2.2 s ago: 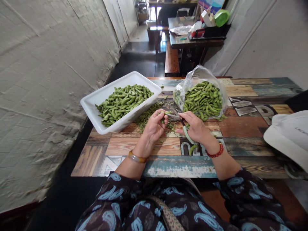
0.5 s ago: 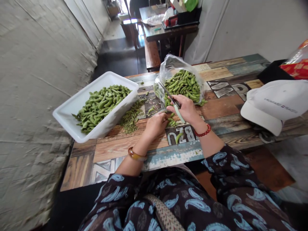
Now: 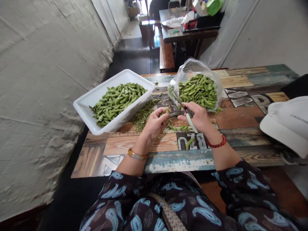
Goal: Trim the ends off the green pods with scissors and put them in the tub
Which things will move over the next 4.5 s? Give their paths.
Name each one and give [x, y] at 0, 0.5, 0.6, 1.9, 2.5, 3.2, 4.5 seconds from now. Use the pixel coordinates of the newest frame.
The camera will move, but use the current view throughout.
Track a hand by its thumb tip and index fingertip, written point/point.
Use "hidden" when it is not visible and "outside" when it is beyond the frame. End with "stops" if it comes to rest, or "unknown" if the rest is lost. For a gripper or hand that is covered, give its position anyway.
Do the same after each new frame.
scissors with pale green handles: [185, 111] [177, 116] [178, 116] [176, 116] [177, 116] [182, 115] [182, 116]
handful of green pods: [166, 112] [161, 115] [161, 115] [157, 119] [160, 120] [157, 117] [158, 117]
left hand: [172, 115]/[170, 113] [171, 114]/[170, 114] [172, 114]/[171, 114] [163, 110]/[159, 111] [167, 111]/[162, 113] [159, 105]/[158, 111] [167, 111]/[167, 110]
right hand: [178, 117]/[179, 106] [172, 127]/[171, 112] [172, 128]/[171, 113] [170, 128]/[171, 113] [170, 128]/[171, 113] [174, 121]/[175, 111] [173, 123]/[174, 110]

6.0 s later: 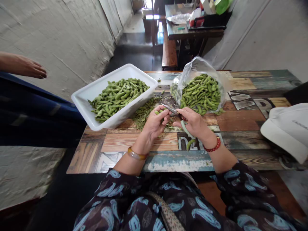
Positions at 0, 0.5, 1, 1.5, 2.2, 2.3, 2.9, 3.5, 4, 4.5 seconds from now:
scissors with pale green handles: [179, 116] [181, 115] [179, 116] [179, 116] [191, 108] [191, 108] [188, 110] [181, 115] [181, 116] [182, 111]
handful of green pods: [160, 116] [160, 114] [163, 114] [163, 115] [165, 115] [165, 115] [167, 116] [162, 113] [164, 115] [160, 116]
left hand: [171, 110]/[166, 110] [172, 111]/[170, 109] [175, 114]/[173, 112] [174, 115]/[175, 112] [182, 119]/[183, 122] [185, 124]/[186, 125] [179, 115]/[174, 116] [175, 113]/[172, 113] [176, 115]/[176, 114] [169, 109]/[164, 110]
right hand: [174, 124]/[174, 112] [174, 123]/[175, 110] [175, 126]/[174, 110] [175, 126]/[174, 111] [183, 111]/[185, 102] [182, 111]/[185, 102] [180, 114]/[182, 104] [175, 127]/[176, 111] [176, 124]/[175, 114] [176, 120]/[177, 107]

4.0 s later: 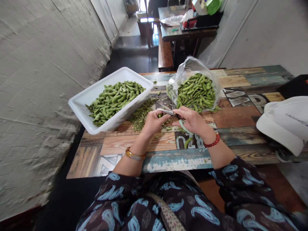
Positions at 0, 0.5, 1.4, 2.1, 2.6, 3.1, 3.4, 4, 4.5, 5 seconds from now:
scissors with pale green handles: [177, 116] [178, 111] [176, 116] [188, 106] [184, 108] [177, 114] [176, 115] [175, 115] [175, 116] [177, 115]
left hand: [172, 115]/[172, 114] [164, 109]/[160, 111] [168, 112]/[166, 112] [180, 119]/[179, 122] [180, 124]/[179, 123] [161, 109]/[159, 107] [165, 110]/[161, 110] [170, 112]/[167, 112] [169, 111]/[164, 112] [167, 111]/[166, 109]
right hand: [173, 124]/[171, 114] [173, 120]/[173, 107] [171, 125]/[170, 112] [181, 108]/[182, 100] [177, 111]/[178, 103] [171, 123]/[171, 110] [170, 124]/[170, 111] [170, 125]/[169, 112] [171, 123]/[170, 113] [171, 122]/[171, 111]

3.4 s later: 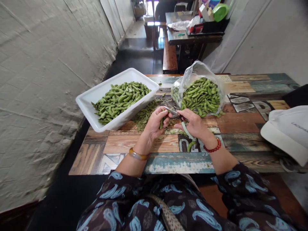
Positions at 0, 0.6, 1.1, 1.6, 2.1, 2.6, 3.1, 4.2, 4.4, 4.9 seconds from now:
scissors with pale green handles: [180, 117] [180, 117] [180, 118] [182, 117] [182, 117] [180, 117] [179, 118] [187, 113] [190, 110] [202, 106]
handful of green pods: [162, 121] [164, 116] [164, 116] [163, 114] [163, 116] [163, 116] [163, 116] [128, 96] [116, 85] hidden
left hand: [171, 112]/[167, 112] [175, 114]/[172, 114] [174, 113]/[170, 114] [173, 113]/[172, 111] [171, 111]/[170, 110] [175, 114]/[173, 116] [175, 114]/[174, 116] [129, 78]/[132, 89] [128, 84]/[123, 81] [167, 111]/[167, 112]
right hand: [175, 126]/[175, 113] [175, 127]/[175, 114] [175, 125]/[175, 115] [175, 124]/[176, 113] [176, 125]/[176, 113] [175, 127]/[175, 113] [175, 126]/[174, 114] [180, 117]/[181, 108] [182, 115]/[183, 106] [193, 107]/[194, 99]

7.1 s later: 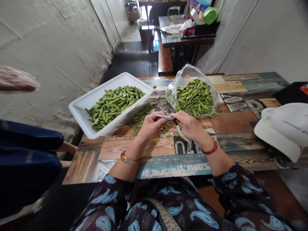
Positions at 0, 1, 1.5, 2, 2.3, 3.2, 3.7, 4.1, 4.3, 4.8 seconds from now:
scissors with pale green handles: [174, 120] [171, 122] [177, 118] [172, 121] [172, 121] [167, 125] [181, 117] [177, 120] [177, 121] [173, 121]
green pod: hidden hidden hidden hidden hidden [192, 124] [169, 120] [167, 119] [164, 118] [158, 120]
left hand: [168, 118]/[167, 118] [168, 121]/[167, 120] [161, 115]/[157, 117] [160, 115]/[157, 116] [164, 117]/[160, 118] [165, 117]/[166, 117] [164, 117]/[163, 120] [169, 120]/[169, 123] [166, 118]/[167, 120] [167, 119]/[169, 122]
right hand: [171, 130]/[169, 116] [168, 132]/[166, 118] [170, 126]/[172, 114] [167, 132]/[167, 117] [167, 131]/[167, 118] [163, 130]/[164, 123] [172, 121]/[174, 115] [169, 123]/[172, 118] [170, 125]/[171, 118] [168, 132]/[168, 120]

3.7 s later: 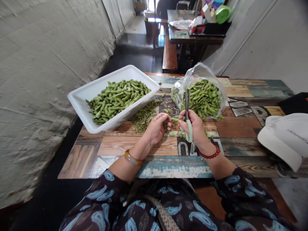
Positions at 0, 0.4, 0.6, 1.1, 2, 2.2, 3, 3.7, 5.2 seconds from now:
scissors with pale green handles: [188, 117] [184, 120] [183, 121] [179, 121] [181, 121] [179, 120] [178, 121] [180, 119] [219, 102]
green pod: [175, 119] [174, 118] [171, 117] [164, 119] [164, 113] [164, 116] [161, 118] hidden hidden
left hand: [170, 116]/[169, 119] [176, 120]/[174, 122] [173, 118]/[173, 119] [174, 119]/[175, 122] [167, 114]/[162, 114] [169, 115]/[166, 114] [173, 118]/[170, 118] [172, 118]/[169, 119] [195, 125]/[199, 124]
right hand: [178, 121]/[180, 115] [175, 123]/[178, 118] [175, 125]/[177, 118] [172, 132]/[174, 119] [174, 126]/[176, 116] [173, 129]/[174, 117] [174, 131]/[173, 118] [175, 128]/[175, 117] [209, 102]/[211, 95]

